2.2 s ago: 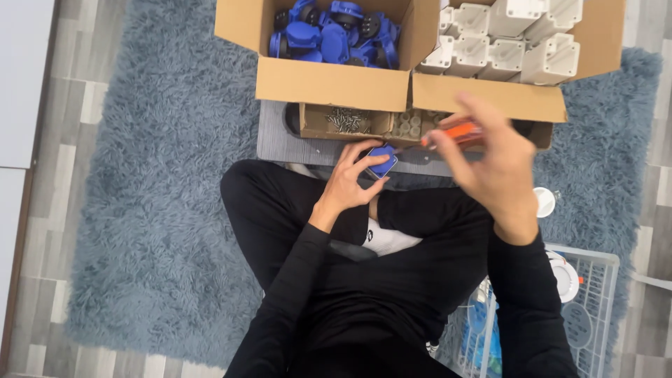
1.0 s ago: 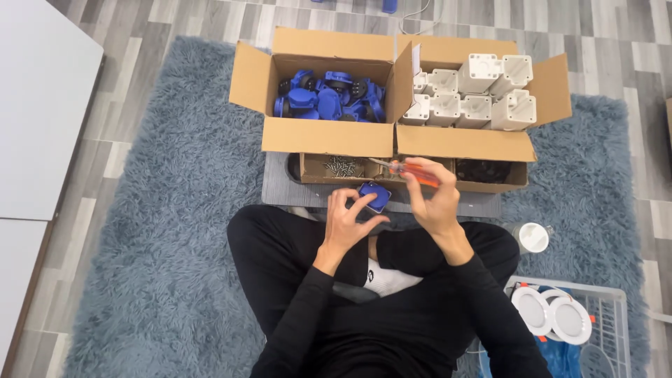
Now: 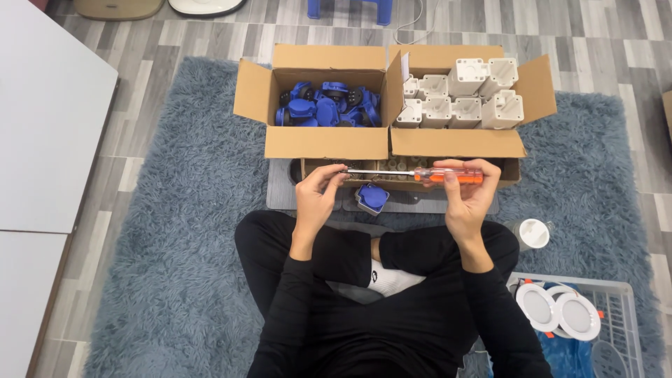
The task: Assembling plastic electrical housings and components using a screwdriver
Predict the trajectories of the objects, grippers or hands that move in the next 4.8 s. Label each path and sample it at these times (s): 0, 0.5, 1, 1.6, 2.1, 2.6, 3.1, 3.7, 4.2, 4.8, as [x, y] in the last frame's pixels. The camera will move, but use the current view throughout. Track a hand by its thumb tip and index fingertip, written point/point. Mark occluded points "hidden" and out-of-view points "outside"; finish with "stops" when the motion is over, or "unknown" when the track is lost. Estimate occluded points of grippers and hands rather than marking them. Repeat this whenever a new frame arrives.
orange-handled screwdriver: [425, 174] [435, 177] [448, 168] [421, 165] [403, 164] [402, 171] [401, 168] [396, 173] [395, 175] [391, 178]
left hand: [343, 174]/[346, 166] [347, 186]/[354, 183] [376, 204]/[372, 182] [381, 215]/[371, 191] [381, 216]/[369, 194] stops
right hand: [449, 171]/[466, 164] [458, 171]/[480, 151] [458, 157]/[490, 124] [422, 158]/[439, 130] [408, 170]/[406, 133] [385, 168]/[393, 135] [389, 171]/[388, 140] [399, 181]/[386, 141] [387, 179]/[380, 140] [373, 178]/[375, 147]

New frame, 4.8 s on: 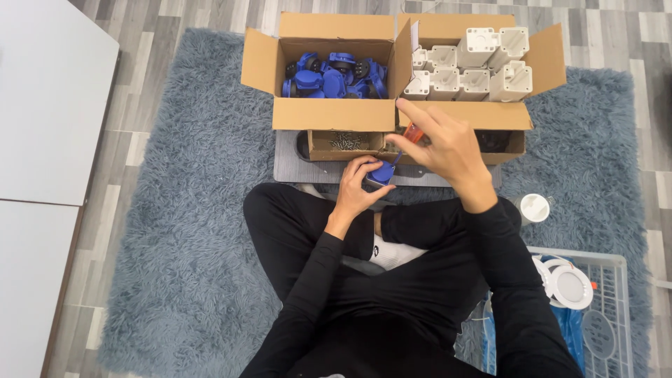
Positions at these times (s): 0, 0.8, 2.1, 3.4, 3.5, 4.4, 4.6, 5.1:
right hand: [391, 136]/[395, 102] [389, 138]/[397, 103] [413, 142]/[402, 102] [402, 140]/[396, 107] [412, 142]/[397, 114] [418, 148]/[400, 119] [405, 140]/[402, 110] [419, 147]/[403, 110]

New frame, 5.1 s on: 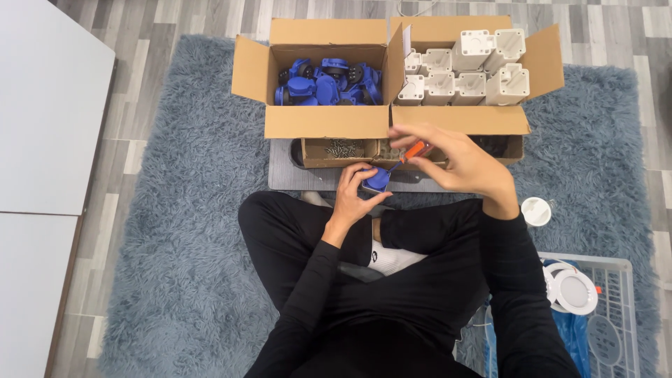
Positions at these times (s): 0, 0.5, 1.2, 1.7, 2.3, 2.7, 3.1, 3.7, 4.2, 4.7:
orange-handled screwdriver: [413, 151] [414, 143] [394, 152] [404, 148] [440, 169] [444, 170] [448, 178] [401, 202] [340, 186] [357, 171]
left hand: [390, 192]/[377, 170] [391, 192]/[378, 170] [392, 195]/[380, 173] [389, 185]/[377, 164] [356, 162]/[357, 152] [355, 163]/[356, 159] [356, 181]/[355, 173] [391, 215]/[392, 189] [357, 195]/[339, 168] [370, 181]/[355, 156]
right hand: [413, 158]/[395, 122] [399, 147]/[408, 113] [393, 157]/[402, 145] [403, 154]/[416, 145] [458, 166]/[476, 160] [466, 165]/[484, 160] [466, 177]/[487, 170] [398, 205]/[413, 178] [393, 196]/[405, 174] [374, 204]/[383, 185]

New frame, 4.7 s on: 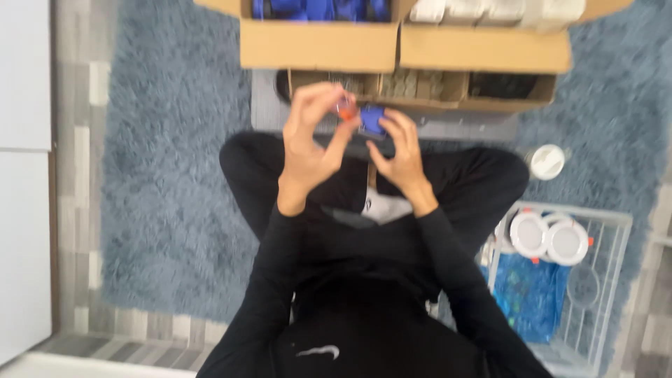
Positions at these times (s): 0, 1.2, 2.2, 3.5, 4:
orange-handled screwdriver: [345, 108] [367, 126] [362, 120] [369, 128] [365, 125]
left hand: [362, 121]/[343, 89] [383, 136]/[385, 104] [370, 125]/[378, 94] [375, 137]/[381, 105] [373, 135]/[379, 107]

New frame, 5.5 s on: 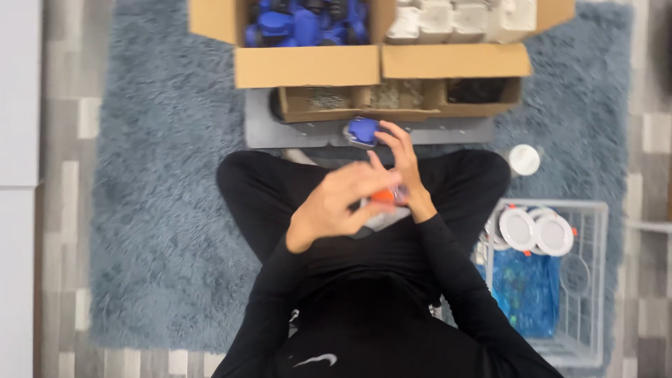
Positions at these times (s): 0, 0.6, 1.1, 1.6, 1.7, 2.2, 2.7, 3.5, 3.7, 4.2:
orange-handled screwdriver: [382, 195] [386, 251] [365, 282] stops
clear water jug with white lid: [523, 160] [523, 160] [533, 167] [560, 189] [578, 203] outside hidden outside hidden hidden
left hand: [388, 203]/[395, 176] [387, 258]/[398, 244] [332, 322]/[350, 319] [335, 328]/[340, 320] [337, 322]/[341, 318] [368, 236]/[367, 230] [351, 173]/[347, 163] [350, 163]/[343, 155] [349, 159]/[341, 154] [356, 160]/[346, 150]
right hand: [370, 152]/[378, 131] [505, 155]/[542, 136] [499, 160]/[531, 141] [524, 167]/[565, 142] [534, 169]/[583, 142] [543, 185]/[647, 146] [479, 255]/[640, 175] outside outside outside

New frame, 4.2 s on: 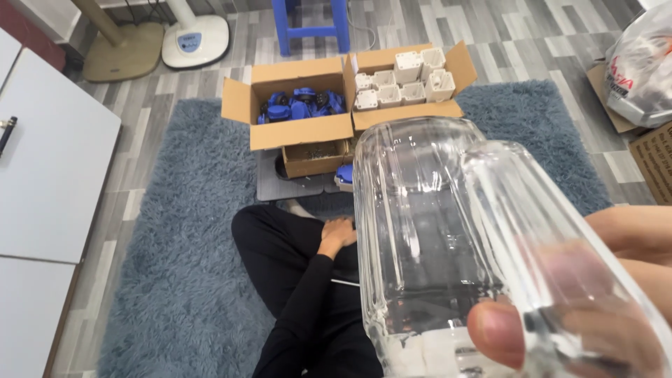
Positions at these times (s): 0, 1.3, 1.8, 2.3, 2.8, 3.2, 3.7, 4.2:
orange-handled screwdriver: [346, 282] [346, 282] [346, 282] [346, 282] [346, 282] [358, 308] [352, 316] [364, 294]
clear water jug with white lid: [452, 257] [530, 139] [502, 177] [500, 190] [492, 188] stops
left hand: [360, 227]/[351, 222] [365, 230]/[346, 230] [364, 229]/[347, 227] [365, 230]/[348, 228] [363, 224]/[349, 229] [357, 215]/[346, 226] [381, 230]/[367, 236] [366, 242]/[359, 245]
right hand: [470, 340]/[476, 307] [509, 148]/[559, 103] [494, 174]/[524, 155] [486, 194]/[513, 177] [501, 192]/[528, 187] [370, 315]/[370, 307] [353, 318]/[358, 305] [370, 310]/[369, 297]

